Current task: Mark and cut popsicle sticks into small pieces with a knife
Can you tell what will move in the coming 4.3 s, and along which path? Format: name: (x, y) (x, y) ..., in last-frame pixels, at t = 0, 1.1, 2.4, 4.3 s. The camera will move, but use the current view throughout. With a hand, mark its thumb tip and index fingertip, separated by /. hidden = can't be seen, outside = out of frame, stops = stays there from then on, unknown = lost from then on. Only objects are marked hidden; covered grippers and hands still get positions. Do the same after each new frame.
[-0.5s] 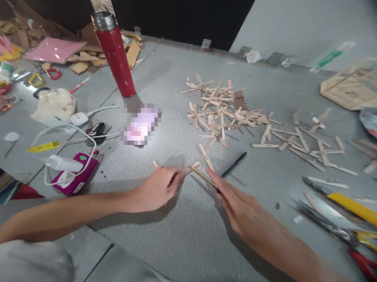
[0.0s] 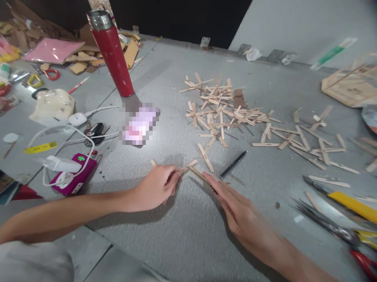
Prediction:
slim yellow-brown craft knife: (203, 178) (203, 183) (197, 182) (247, 181)
right hand: (219, 196)/(205, 174) (212, 192)/(200, 179) (213, 200)/(196, 181) unknown

